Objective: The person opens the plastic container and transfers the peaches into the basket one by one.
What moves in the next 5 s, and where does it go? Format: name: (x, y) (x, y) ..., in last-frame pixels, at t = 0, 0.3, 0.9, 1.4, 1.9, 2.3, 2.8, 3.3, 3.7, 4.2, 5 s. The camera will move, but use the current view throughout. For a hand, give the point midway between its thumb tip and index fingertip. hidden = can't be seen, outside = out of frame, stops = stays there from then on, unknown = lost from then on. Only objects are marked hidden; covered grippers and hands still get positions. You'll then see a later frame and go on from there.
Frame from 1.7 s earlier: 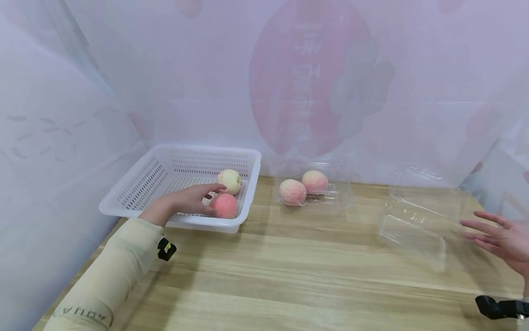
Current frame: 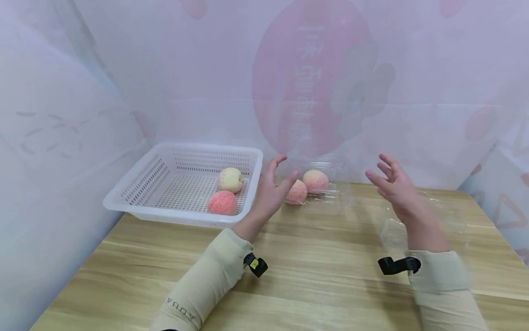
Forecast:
clear plastic clamshell container: (313, 187) (313, 187) (313, 185) (312, 184) (314, 186) (319, 185) (323, 191) (322, 202) (320, 210) (317, 220) (317, 221)
pink and cream peach: (296, 192) (296, 192) (293, 191) (293, 191) (294, 192) (299, 191) (300, 197) (300, 210) (296, 219) (292, 227) (292, 228)
pink and cream peach: (316, 182) (316, 182) (315, 182) (315, 182) (316, 183) (321, 181) (323, 186) (323, 197) (321, 205) (318, 213) (317, 215)

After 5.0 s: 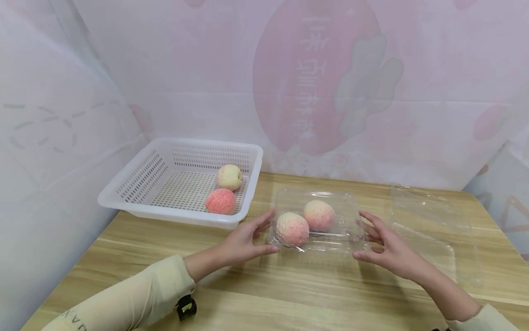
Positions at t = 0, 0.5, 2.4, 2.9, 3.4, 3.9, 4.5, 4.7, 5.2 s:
left hand: (270, 227) (266, 222) (269, 219) (268, 220) (270, 218) (272, 216) stops
right hand: (349, 230) (350, 227) (277, 232) (274, 230) (282, 234) (321, 229) (336, 230) (340, 227) (342, 228)

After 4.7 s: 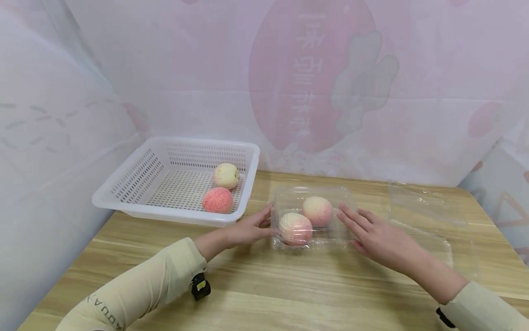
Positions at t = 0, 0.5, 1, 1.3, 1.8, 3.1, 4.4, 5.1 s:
clear plastic clamshell container: (316, 218) (316, 217) (316, 217) (316, 217) (316, 218) (317, 214) (315, 206) (316, 206)
right hand: (337, 225) (339, 225) (339, 224) (340, 224) (341, 226) (349, 184) (345, 151) (340, 153)

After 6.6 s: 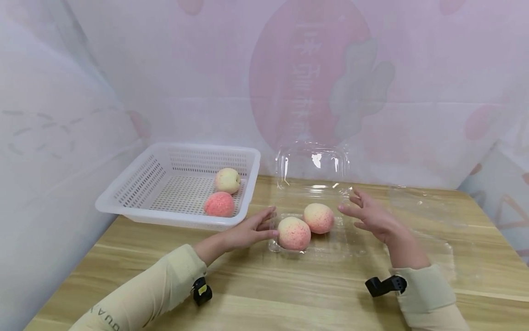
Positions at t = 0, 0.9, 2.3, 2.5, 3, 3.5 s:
right hand: (339, 197) (342, 212) stops

